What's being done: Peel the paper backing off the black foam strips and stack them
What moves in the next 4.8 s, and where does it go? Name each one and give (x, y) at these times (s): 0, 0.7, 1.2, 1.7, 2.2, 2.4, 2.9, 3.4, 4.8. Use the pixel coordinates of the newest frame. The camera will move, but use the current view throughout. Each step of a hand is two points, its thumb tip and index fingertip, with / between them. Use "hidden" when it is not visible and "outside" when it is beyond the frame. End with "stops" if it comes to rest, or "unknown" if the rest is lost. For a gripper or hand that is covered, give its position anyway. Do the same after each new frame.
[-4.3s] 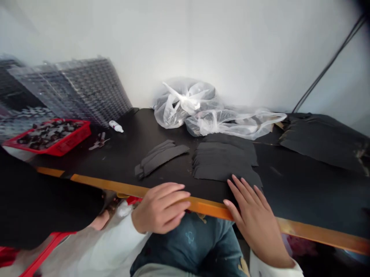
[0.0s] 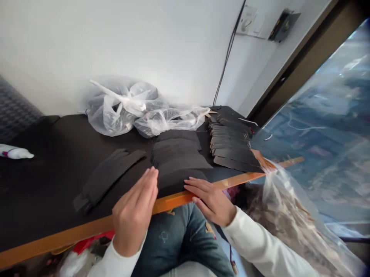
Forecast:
black adhesive foam strip: (234, 165) (241, 177) (244, 194) (212, 211) (214, 243) (222, 230) (245, 213) (187, 257) (191, 196)
black curved base piece: (179, 179) (191, 187) (187, 183) stops
brown paper backing: hidden hidden hidden hidden (190, 240) (188, 241) (201, 226) (228, 272) hidden
left hand: (155, 186)/(159, 172) (185, 206)/(186, 195) (204, 204)/(202, 217) (192, 219)/(190, 233) (175, 236)/(176, 249) (164, 241)/(162, 255) (168, 254)/(164, 251) (181, 227)/(167, 204) (178, 201)/(169, 197)
right hand: (192, 200)/(180, 188) (228, 188)/(225, 175) (229, 205)/(223, 203) (188, 244)/(202, 238) (225, 224)/(223, 236) (237, 213)/(234, 223) (273, 205)/(262, 211) outside/(214, 233) unknown

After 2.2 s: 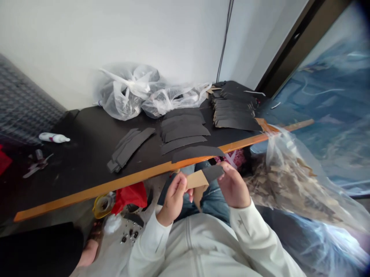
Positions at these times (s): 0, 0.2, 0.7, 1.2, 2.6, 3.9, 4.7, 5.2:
black adhesive foam strip: (213, 172) (219, 169) (234, 157) (190, 179) (191, 172) (201, 170) (200, 170) (197, 166)
brown paper backing: (197, 182) (196, 184) (205, 172) (220, 181) hidden hidden hidden hidden
left hand: (185, 178)/(187, 189) (177, 183)/(177, 194) (181, 192)/(178, 192) (188, 168)/(177, 157) (186, 157)/(178, 154) (185, 149)/(183, 140) (185, 150)/(183, 140) (174, 153)/(171, 145)
right hand: (223, 167)/(223, 177) (235, 160)/(233, 169) (264, 148)/(255, 155) (235, 182)/(212, 164) unknown

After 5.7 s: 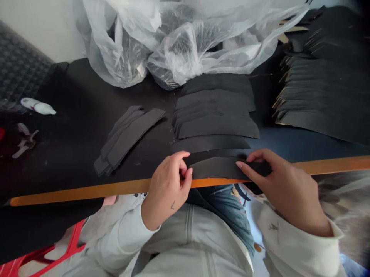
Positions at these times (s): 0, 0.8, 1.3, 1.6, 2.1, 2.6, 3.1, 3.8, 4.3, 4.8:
black adhesive foam strip: (217, 167) (235, 168) (228, 168) (225, 168) (223, 168) (219, 169) (217, 166) (213, 167) (137, 139) (133, 143)
black adhesive foam strip: hidden hidden hidden hidden hidden hidden (348, 133) (348, 133) (348, 133) (336, 123)
left hand: (188, 169)/(190, 157) (230, 211)/(236, 169) (225, 219)/(222, 171) (224, 213)/(218, 172) (221, 205)/(218, 171) (215, 197)/(217, 172) (194, 194)/(214, 182) (189, 206)/(202, 201) (100, 182)/(120, 168) (196, 196)/(202, 162)
right hand: (239, 162)/(250, 162) (259, 161)/(275, 149) (259, 166)/(262, 172) (255, 164)/(258, 171) (255, 163)/(258, 172) (244, 192)/(239, 167) (232, 184)/(240, 161) (233, 181)/(239, 166) (241, 203)/(244, 198) (300, 139)/(305, 120)

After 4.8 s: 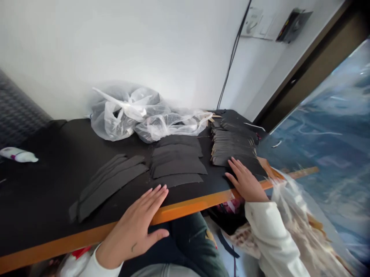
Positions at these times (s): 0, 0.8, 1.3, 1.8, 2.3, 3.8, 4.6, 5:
black adhesive foam strip: (238, 164) (231, 206) (202, 208) (225, 210) (247, 234) (164, 202) (179, 238) (173, 192)
brown paper backing: hidden hidden hidden (183, 226) (210, 230) hidden hidden hidden
left hand: (166, 229)/(169, 193) (185, 214)/(187, 228) (182, 221)/(181, 237) (156, 229)/(153, 245) (165, 272)/(164, 259) (154, 206)/(151, 211) (170, 249)/(177, 261) (145, 187)/(154, 186)
right hand: (230, 174)/(229, 163) (224, 211)/(218, 217) (178, 240)/(191, 237) (243, 200)/(247, 218) (268, 215)/(257, 229) (306, 208)/(304, 206) (191, 226)/(180, 208) (189, 192)/(188, 188)

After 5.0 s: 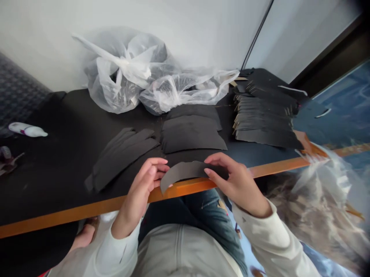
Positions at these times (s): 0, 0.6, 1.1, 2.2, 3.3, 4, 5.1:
black adhesive foam strip: (190, 170) (187, 161) (186, 159) (179, 165) (205, 169) (204, 169) (194, 182)
left hand: (156, 164)/(166, 162) (176, 162)/(168, 146) (175, 162)/(167, 143) (159, 169)/(157, 153) (196, 225)/(201, 177) (197, 222)/(200, 177) (163, 205)/(181, 188)
right hand: (207, 169)/(206, 164) (200, 159)/(204, 159) (199, 158)/(204, 158) (198, 159)/(205, 158) (221, 162)/(228, 162) (215, 165)/(223, 174) (210, 184)/(211, 163)

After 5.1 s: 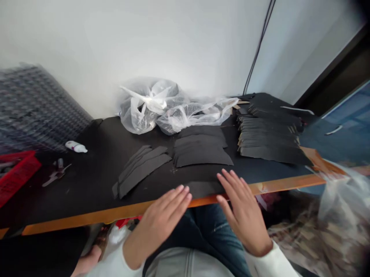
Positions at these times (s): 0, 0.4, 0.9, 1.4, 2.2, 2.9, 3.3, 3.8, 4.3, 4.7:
black adhesive foam strip: (201, 189) (149, 167) (144, 172) stops
black adhesive foam strip: (272, 155) (278, 154) (275, 182) (276, 164) (237, 171) (215, 179) (251, 192) (260, 232) (187, 182) (165, 172)
black curved base piece: (203, 159) (203, 159) (205, 160) (209, 182) (209, 178) stops
brown paper backing: hidden hidden hidden hidden hidden (206, 199) (198, 197) (217, 194) (223, 206) (281, 200)
black adhesive foam strip: hidden hidden hidden (264, 166) (280, 166) stops
left hand: (175, 210)/(191, 196) (139, 185)/(149, 170) (199, 194)/(203, 167) (197, 215)/(202, 191) (206, 189)/(201, 201) (206, 194)/(200, 207) (171, 192)/(167, 207) (191, 232)/(170, 199) (202, 187)/(189, 176) (174, 170)/(164, 168)
right hand: (218, 196)/(217, 175) (254, 162)/(259, 149) (264, 191)/(259, 178) (271, 167)/(264, 166) (202, 208)/(217, 203) (209, 192)/(216, 211) (280, 183)/(274, 200) (314, 246)/(288, 248) (230, 207)/(218, 192) (294, 199)/(292, 196)

